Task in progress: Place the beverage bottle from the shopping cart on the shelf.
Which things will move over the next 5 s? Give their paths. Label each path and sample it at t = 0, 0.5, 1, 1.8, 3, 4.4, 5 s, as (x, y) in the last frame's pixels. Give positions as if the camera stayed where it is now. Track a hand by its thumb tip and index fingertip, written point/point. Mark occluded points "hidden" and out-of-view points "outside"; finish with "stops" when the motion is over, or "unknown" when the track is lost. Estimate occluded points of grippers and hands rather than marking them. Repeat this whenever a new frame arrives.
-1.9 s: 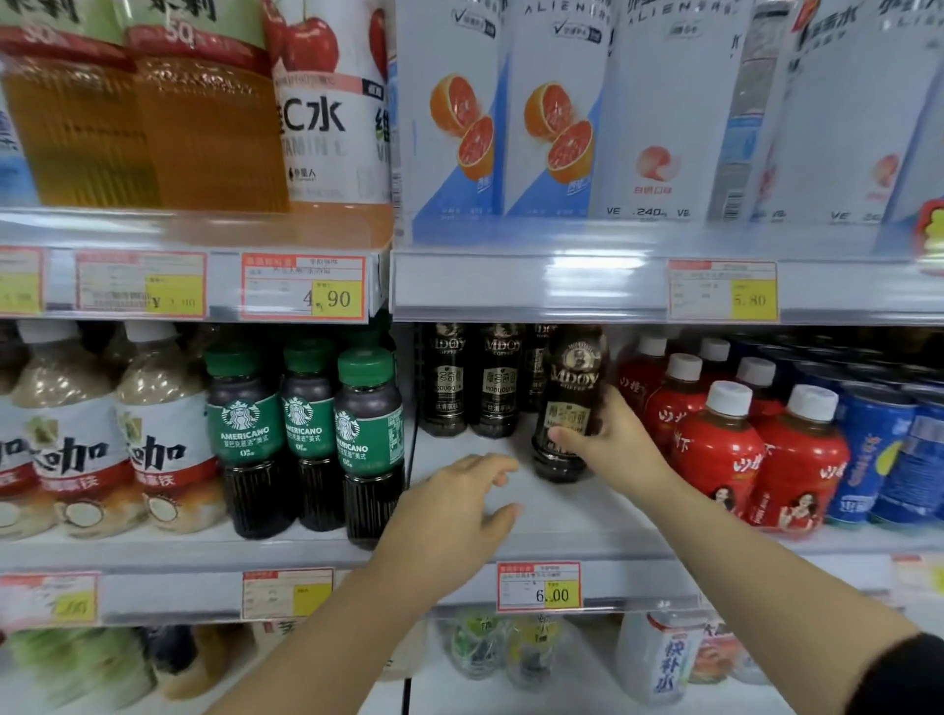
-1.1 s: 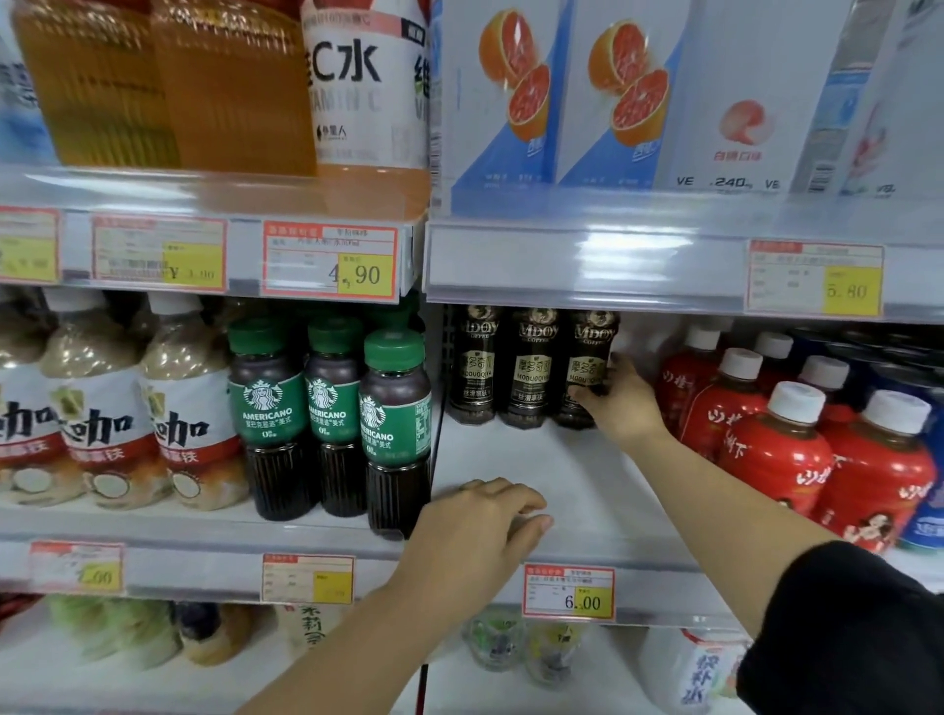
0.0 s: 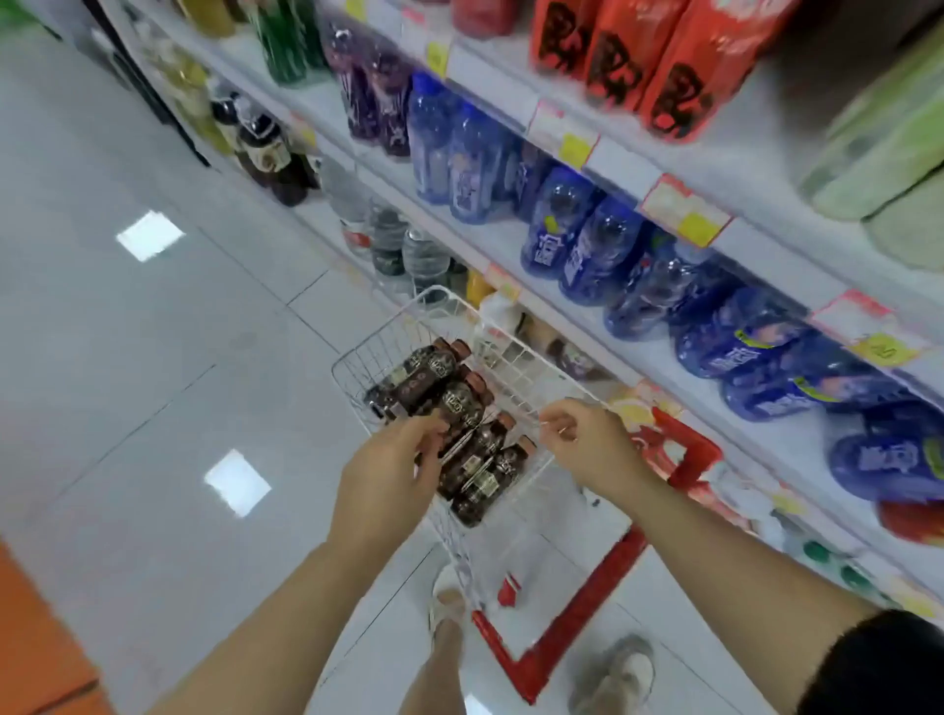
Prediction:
dark MDOY coffee bottle: (457, 408) (430, 415) (442, 415) (489, 406) hidden hidden hidden
left hand: (432, 442)/(449, 422) (384, 452)/(392, 438) (379, 428)/(390, 419) (433, 406)/(418, 399) unknown
right hand: (542, 430)/(535, 421) (428, 411)/(463, 407) (432, 409)/(468, 409) (484, 418)/(506, 401) unknown

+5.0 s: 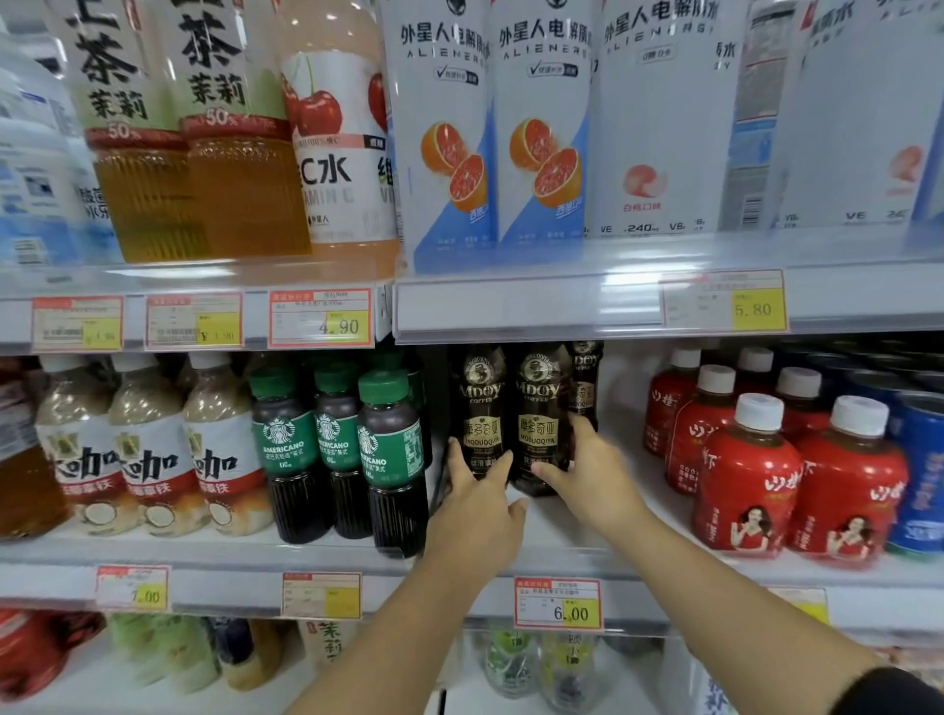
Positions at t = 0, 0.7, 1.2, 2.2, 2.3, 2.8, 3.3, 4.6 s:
dark MDOY coffee bottle: (540, 417) (529, 408) (528, 396) stops
dark MDOY coffee bottle: (481, 413) (473, 404) (467, 378) stops
left hand: (522, 490)/(508, 438) (520, 480)/(502, 425) outside/(286, 700) outside outside outside outside outside
right hand: (536, 460)/(553, 411) (529, 455)/(548, 402) outside/(271, 709) outside outside outside outside outside

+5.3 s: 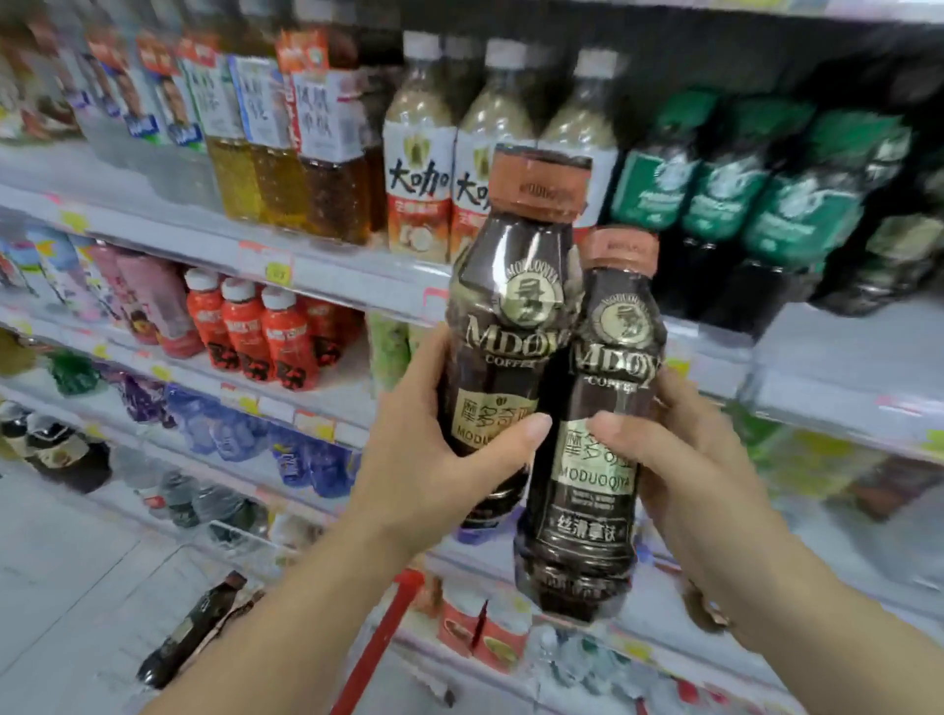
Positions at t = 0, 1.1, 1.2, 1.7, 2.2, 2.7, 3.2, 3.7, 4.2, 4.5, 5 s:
dark MDOY coffee bottle: (509, 346) outside outside outside outside (928, 217) outside stops
dark MDOY coffee bottle: (597, 427) outside outside outside stops
dark MDOY coffee bottle: (300, 709) (300, 709) (300, 709) (300, 709) (300, 709) (300, 709) (300, 709) (300, 709) (304, 699) (323, 709) (287, 691)
left hand: (553, 421)/(515, 341) outside outside outside outside outside/(875, 186) (694, 471)/(706, 441) (182, 646)/(203, 620) (159, 693)/(177, 676) (166, 686)/(178, 684) (168, 684)/(181, 687)
right hand: (583, 443)/(581, 377) outside outside outside outside outside (741, 460)/(722, 456) (297, 597)/(289, 589) (299, 657)/(318, 638) (310, 650)/(346, 630) (276, 652)/(283, 624)

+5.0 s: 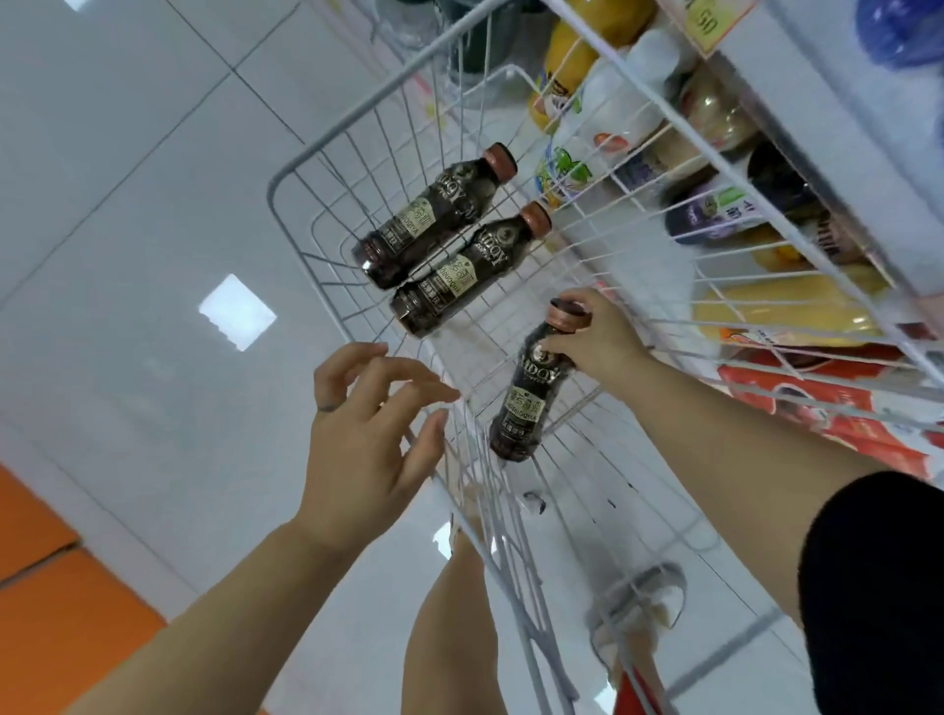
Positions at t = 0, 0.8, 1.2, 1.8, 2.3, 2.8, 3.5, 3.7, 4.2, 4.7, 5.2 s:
dark MDOY coffee bottle: (534, 382) (342, 227) (170, 286) (163, 288) hidden hidden hidden hidden hidden hidden hidden
dark MDOY coffee bottle: (469, 271) (469, 271) (469, 271) (526, 306) hidden hidden hidden hidden hidden hidden hidden
left hand: (433, 391)/(443, 386) (426, 329)/(312, 150) (254, 336)/(132, 232) (287, 349)/(121, 207) unknown
right hand: (543, 339)/(552, 295) (428, 84)/outside (450, 267)/(471, 276) (497, 302)/(535, 271) unknown

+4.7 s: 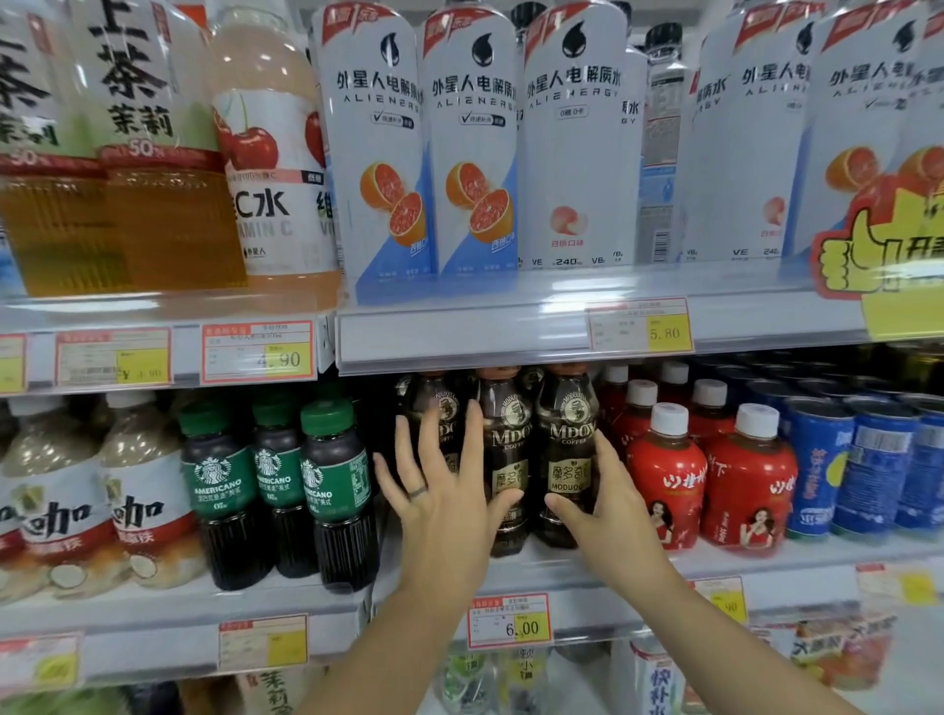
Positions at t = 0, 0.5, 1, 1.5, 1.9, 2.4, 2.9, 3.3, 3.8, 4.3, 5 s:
dark MDOY coffee bottle: (432, 450) (428, 442) (414, 457) (414, 457) (414, 457) (414, 457) (414, 457) (414, 457) (414, 457) (414, 457) (425, 443)
dark MDOY coffee bottle: (501, 460) (498, 452) (487, 447) stops
dark MDOY coffee bottle: (568, 457) (562, 451) (563, 436) stops
dark MDOY coffee bottle: outside outside outside outside outside outside outside outside outside (542, 632) (574, 551)
left hand: (517, 495)/(466, 411) (507, 484)/(469, 401) outside outside outside outside outside outside outside (522, 673)/(505, 586) (473, 434)/(376, 403)
right hand: (544, 497)/(576, 416) (540, 496)/(582, 418) outside outside outside outside outside outside outside (506, 683)/(542, 557) (515, 512)/(552, 439)

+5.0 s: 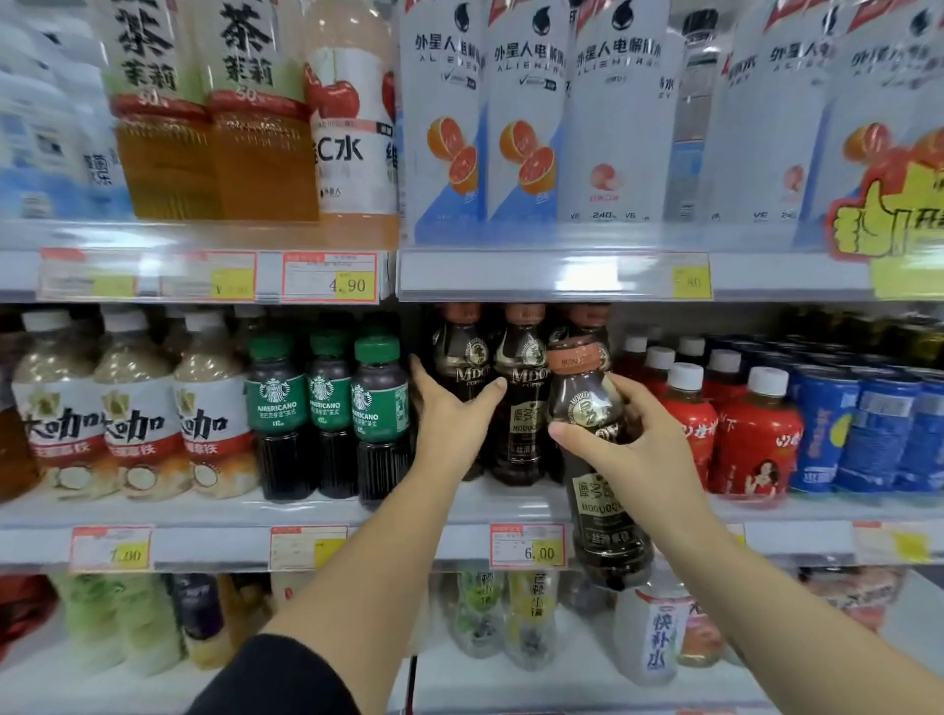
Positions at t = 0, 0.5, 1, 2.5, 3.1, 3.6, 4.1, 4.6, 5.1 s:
dark MDOY coffee bottle: (584, 327) (584, 327) (584, 327) (588, 393) (566, 394) (566, 385) stops
dark MDOY coffee bottle: (597, 464) (610, 457) (605, 454) (474, 489) (492, 465) (663, 414) (548, 436) (558, 433) (553, 424)
left hand: (507, 375)/(418, 347) (501, 387)/(430, 351) (491, 390)/(447, 360) (486, 522)/(449, 442) (506, 506)/(464, 413) (645, 472)/(634, 367) (549, 480)/(550, 389) (577, 476)/(551, 393) (579, 471)/(545, 391)
right hand: (548, 428)/(581, 374) (570, 418)/(598, 373) (562, 413)/(585, 371) (574, 440)/(607, 384) (550, 431)/(581, 379) (660, 431)/(683, 335) (650, 378)/(636, 323) (590, 366)/(573, 343) (577, 366)/(577, 350)

